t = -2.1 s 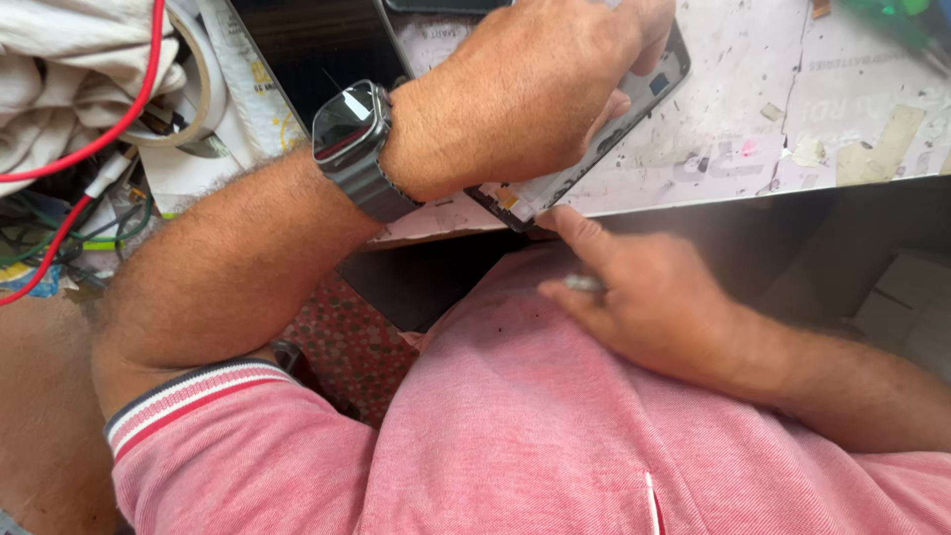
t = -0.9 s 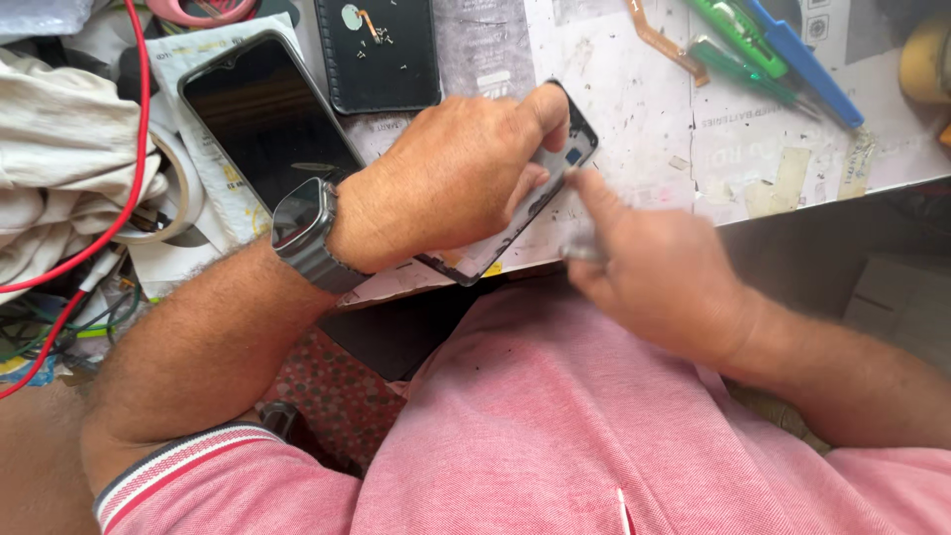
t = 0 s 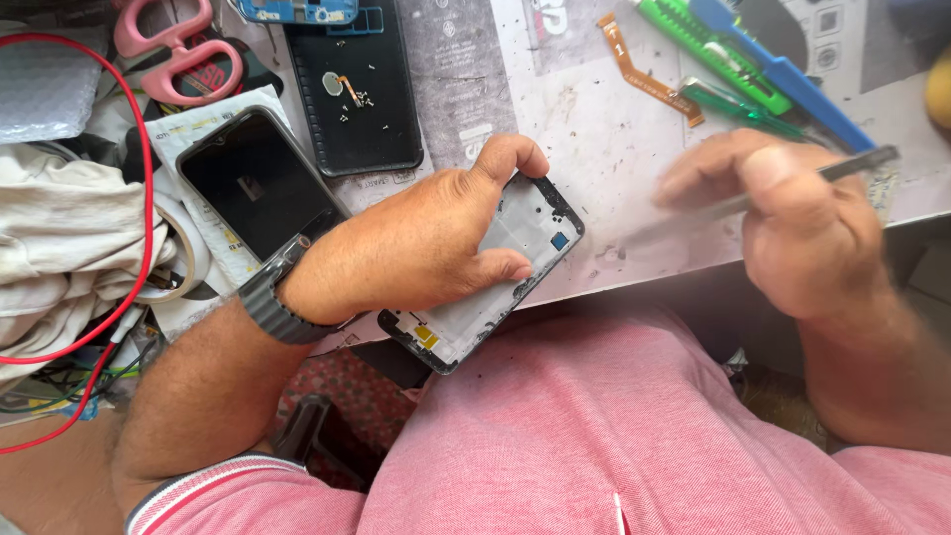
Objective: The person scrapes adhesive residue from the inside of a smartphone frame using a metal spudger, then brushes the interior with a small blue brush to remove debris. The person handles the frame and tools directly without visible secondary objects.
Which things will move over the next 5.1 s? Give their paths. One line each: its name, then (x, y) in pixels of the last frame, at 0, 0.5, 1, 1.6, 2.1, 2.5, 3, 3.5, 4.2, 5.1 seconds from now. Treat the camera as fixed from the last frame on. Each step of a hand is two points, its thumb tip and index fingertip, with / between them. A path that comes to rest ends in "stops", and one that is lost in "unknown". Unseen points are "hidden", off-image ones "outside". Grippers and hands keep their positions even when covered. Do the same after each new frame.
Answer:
smartphone frame: (481, 270) (476, 269) (487, 279) (538, 275) (490, 259) (463, 246) (462, 211) (471, 208) (468, 208) (475, 212)
metal tweezers: (750, 201) (736, 203) (788, 167) (699, 169) (647, 248) (680, 237) (627, 264) (608, 265) (606, 262) (604, 293)
left hand: (528, 273)/(536, 167) (515, 281)/(519, 149) (519, 280)/(545, 183) (504, 192)/(564, 189) (509, 313)/(481, 243) (467, 254)/(431, 175) (467, 210)/(403, 103) (498, 230)/(488, 156) (498, 228)/(486, 160) (500, 231)/(487, 164)
right hand: (766, 160)/(688, 183) (664, 229)/(668, 195) (722, 194)/(704, 184) (641, 223)/(612, 201) (596, 273)/(609, 255) (655, 253)/(616, 265) (579, 285)/(570, 265) (553, 274)/(567, 257) (549, 271)/(562, 256) (547, 300)/(561, 293)

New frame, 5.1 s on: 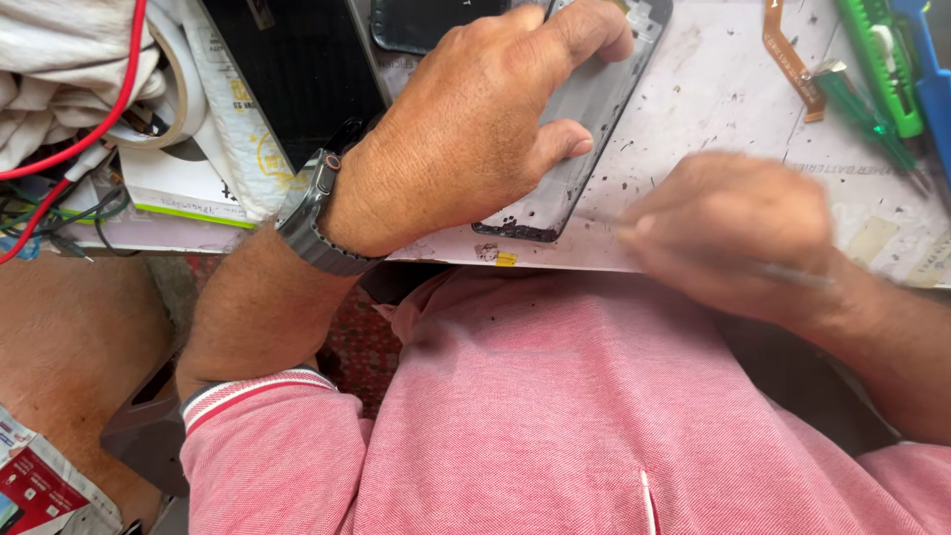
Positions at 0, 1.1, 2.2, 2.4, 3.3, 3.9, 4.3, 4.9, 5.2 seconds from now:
smartphone frame: (572, 107) (522, 120) (563, 108) (559, 110) (558, 109) (561, 105) (575, 104) (561, 97) (554, 95)
metal tweezers: (704, 251) (685, 241) (642, 207) (638, 209) (640, 256) (764, 273) (759, 214) (761, 187) (779, 181)
left hand: (591, 142)/(617, 41) (523, 121)/(564, 51) (566, 137)/(599, 40) (561, 129)/(596, 45) (555, 116)/(607, 58) (549, 102)/(618, 36) (556, 99)/(638, 45) (556, 116)/(637, 57) (544, 104)/(627, 50)
right hand: (624, 242)/(649, 238) (616, 254)/(627, 224) (629, 210)/(659, 201) (635, 216)/(673, 193) (646, 221)/(656, 208) (743, 223)/(789, 240) (660, 218)/(678, 179) (660, 204)/(667, 184) (692, 183)/(680, 157)

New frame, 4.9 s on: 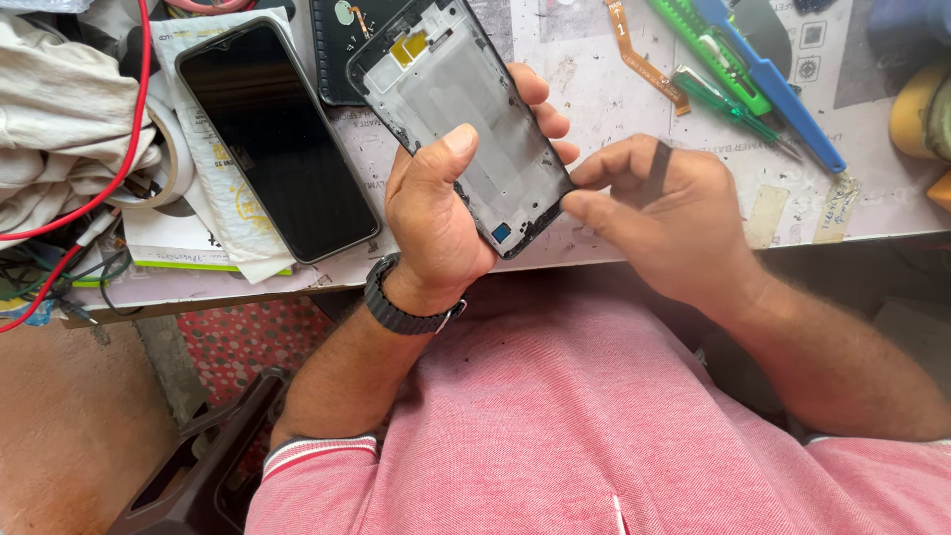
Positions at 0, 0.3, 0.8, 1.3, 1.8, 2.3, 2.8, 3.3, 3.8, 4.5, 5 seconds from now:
smartphone frame: (462, 125) (460, 126) (454, 121) (448, 123) (453, 134) (440, 142) (438, 141) (441, 140) (440, 139) (439, 139) (449, 135)
metal tweezers: (654, 178) (667, 171) (661, 222) (705, 238) (661, 230) (651, 249) (631, 276) (651, 260) (651, 248) (645, 265) (721, 229)
left hand: (457, 138)/(517, 89) (450, 132)/(512, 86) (439, 128)/(502, 82) (410, 119)/(474, 71) (393, 133)/(475, 78) (415, 137)/(456, 82) (415, 141)/(456, 82) (416, 142)/(455, 84) (420, 144)/(457, 84) (417, 141)/(457, 83) (428, 147)/(467, 79)
right hand: (578, 206)/(581, 189) (601, 185)/(586, 166) (601, 225)/(611, 194) (664, 250)/(632, 224) (581, 229)/(601, 210) (575, 234)/(598, 226) (563, 254)/(581, 245) (585, 242)/(599, 236) (573, 226)/(600, 227) (579, 235)/(582, 240) (645, 192)/(637, 187)

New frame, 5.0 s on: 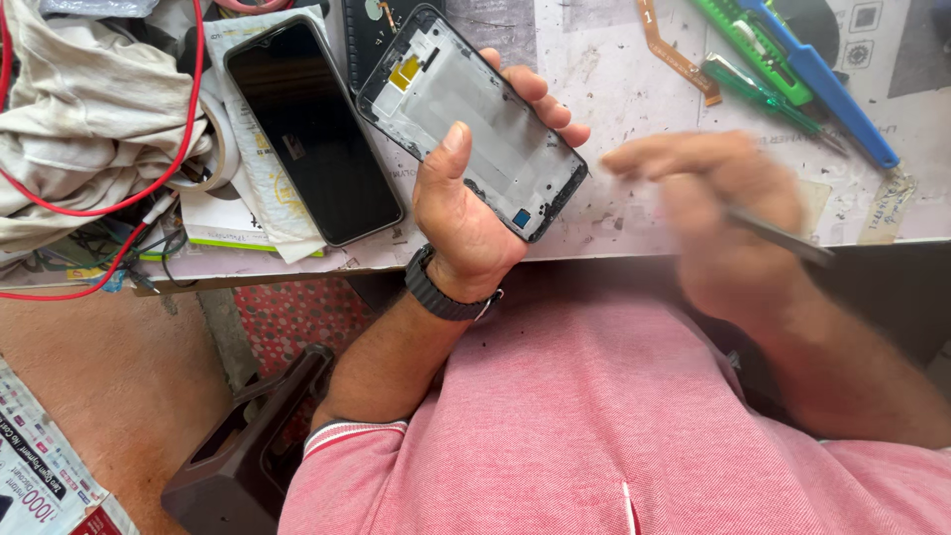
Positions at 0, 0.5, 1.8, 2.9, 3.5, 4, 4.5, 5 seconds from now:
smartphone frame: (473, 123) (506, 105) (478, 118) (481, 114) (473, 98) (476, 97) (481, 99) (481, 103)
metal tweezers: (743, 218) (613, 197) (590, 223) (648, 248) (716, 228) (684, 257) (677, 266) (692, 255)
left hand: (451, 135)/(492, 68) (458, 116)/(536, 49) (453, 144)/(503, 76) (432, 122)/(505, 75) (468, 138)/(516, 67) (468, 134)/(521, 69) stops
right hand: (665, 181)/(658, 176) (597, 198)/(602, 180) (576, 211)/(573, 200) (607, 225)/(623, 203) (652, 194)/(626, 191) (628, 238)/(620, 214) (614, 239)/(613, 222) (622, 222)/(622, 206)

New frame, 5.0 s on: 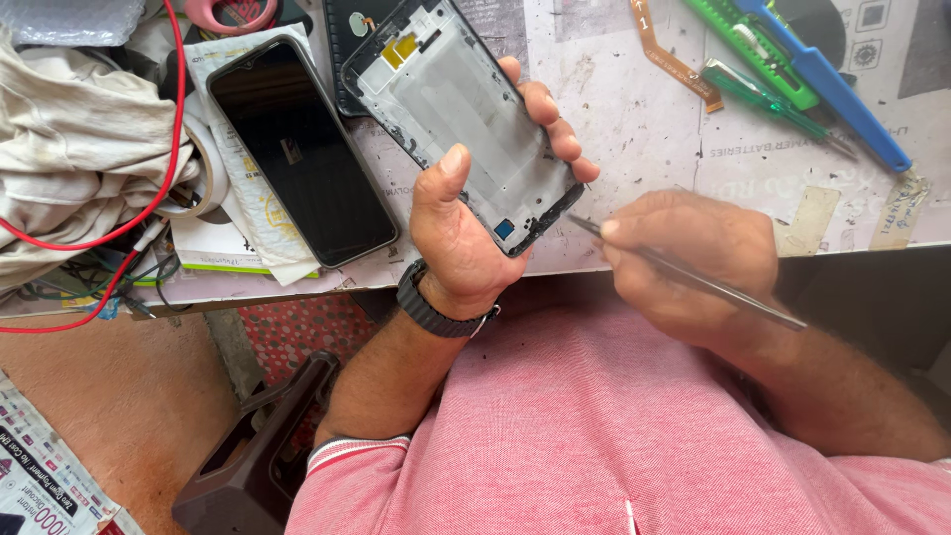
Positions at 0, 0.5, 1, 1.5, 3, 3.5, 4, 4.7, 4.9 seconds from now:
metal tweezers: (685, 270) (670, 270) (655, 287) (674, 284) (641, 301) (652, 283) (636, 307) (643, 290) (641, 293)
right hand: (614, 236)/(613, 221) (607, 246)/(601, 231) (592, 260)/(592, 243) (601, 259)/(598, 243) (580, 274)/(581, 263) (580, 253)/(580, 246) (580, 272)/(579, 263) stops

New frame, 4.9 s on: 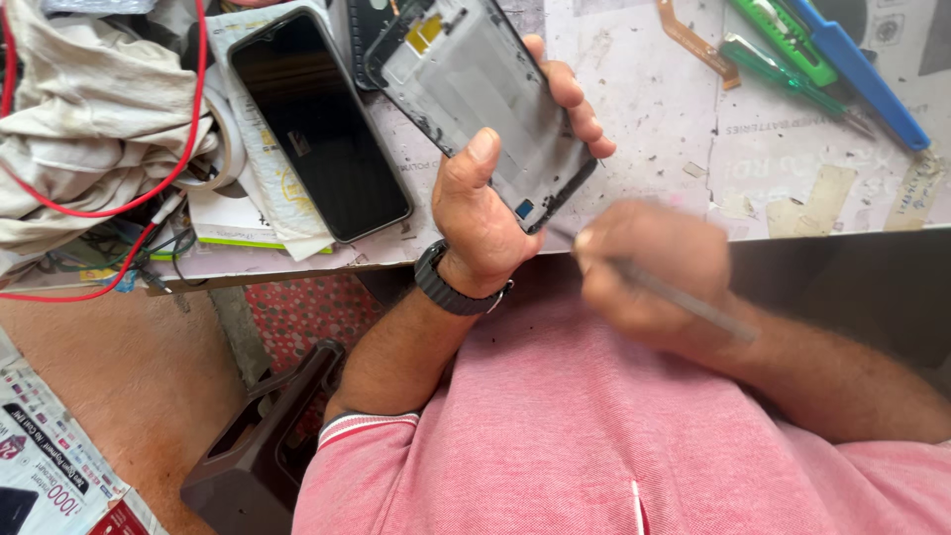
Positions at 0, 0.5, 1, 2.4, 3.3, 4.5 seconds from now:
metal tweezers: (651, 282) (673, 269) (666, 263) (659, 267) (589, 262) (590, 256)
right hand: (593, 259)/(590, 249) (599, 231)/(605, 223) (606, 232)/(605, 223) (620, 196)/(613, 190) (574, 227)/(593, 210) (555, 223)/(554, 216)

